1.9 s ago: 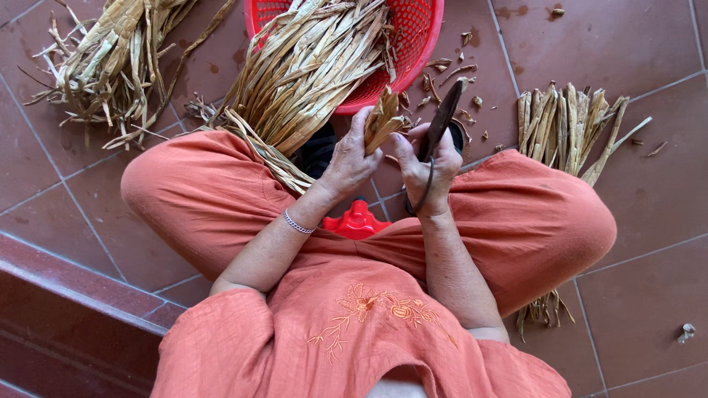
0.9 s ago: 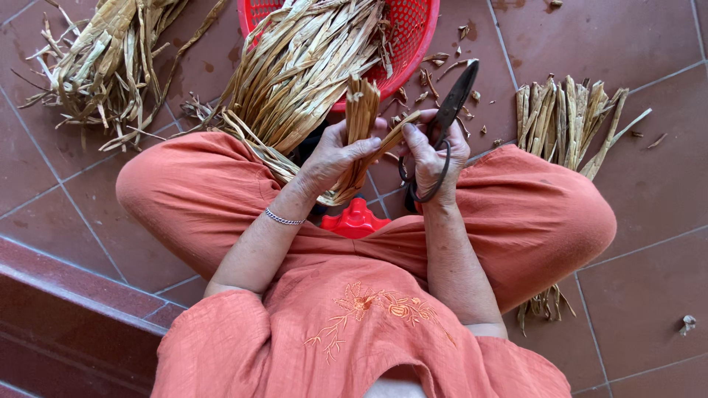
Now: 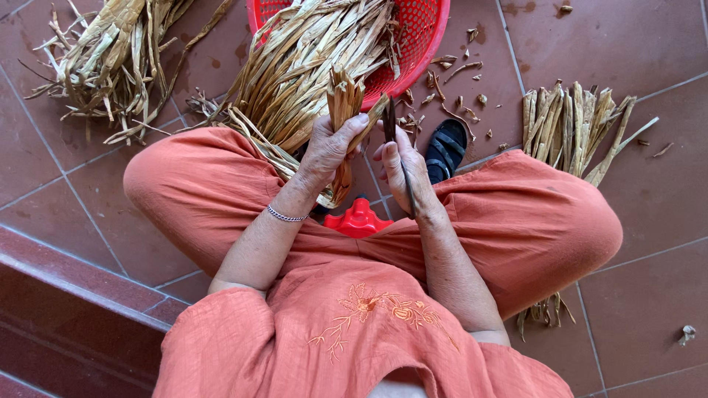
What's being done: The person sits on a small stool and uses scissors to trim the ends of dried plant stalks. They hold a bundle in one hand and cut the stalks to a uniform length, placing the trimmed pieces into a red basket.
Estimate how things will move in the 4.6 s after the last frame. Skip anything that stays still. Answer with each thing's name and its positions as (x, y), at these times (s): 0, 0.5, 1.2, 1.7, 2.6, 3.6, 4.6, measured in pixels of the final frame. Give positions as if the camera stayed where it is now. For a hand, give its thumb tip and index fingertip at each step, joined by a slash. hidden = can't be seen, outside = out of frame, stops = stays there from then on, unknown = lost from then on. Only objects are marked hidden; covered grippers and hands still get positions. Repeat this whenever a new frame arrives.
black metal scissors: (393, 142) (391, 149) (419, 131) (420, 134) (464, 126) (571, 130) (405, 140)
bundle of dried stalks: (341, 160) (343, 162) (340, 163) (357, 170) (338, 166) (366, 94) (296, 138)
left hand: (364, 117)/(372, 122) (367, 121)/(370, 128) (367, 127)/(365, 135) (393, 166)/(399, 124) (402, 159)/(393, 107) outside (325, 119)/(330, 129)
right hand: (386, 146)/(386, 120) (385, 146)/(381, 136) (418, 127)/(399, 126) (397, 133)/(399, 126) (433, 122)/(445, 109) (555, 112)/(567, 99) (409, 148)/(391, 124)

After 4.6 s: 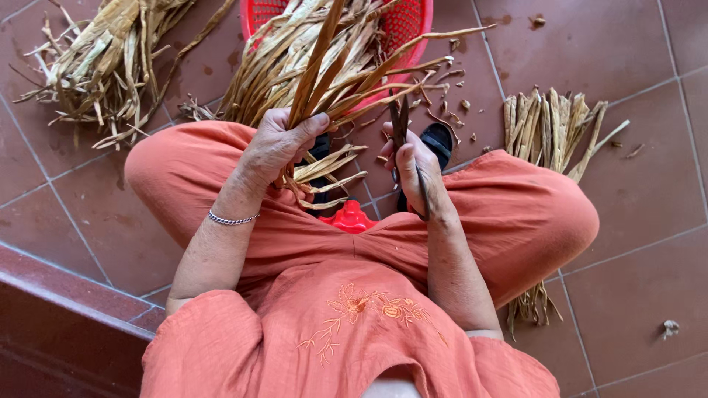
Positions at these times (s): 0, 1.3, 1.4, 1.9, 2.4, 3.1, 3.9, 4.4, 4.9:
black metal scissors: (402, 140) (413, 140) (412, 141) (430, 137) (441, 140) (417, 145) (413, 146) (426, 139) (454, 140)
bundle of dried stalks: (293, 138) (300, 145) (300, 145) (294, 130) (300, 134) (306, 144) (304, 145) (301, 146) (312, 157)
left hand: (323, 120)/(327, 130) (340, 141)/(341, 141) (340, 143)/(342, 142) (327, 125)/(321, 134) (334, 134)/(327, 140) (339, 129)/(323, 156) (342, 141)/(325, 159) (340, 143)/(319, 159) (347, 159)/(341, 165)
right hand: (406, 147)/(387, 126) (408, 140)/(401, 131) (407, 141)/(401, 134) (435, 138)/(410, 130) (450, 138)/(419, 138) (412, 149)/(404, 134) (409, 149)/(400, 132) (424, 141)/(416, 143) (444, 139)/(447, 122)

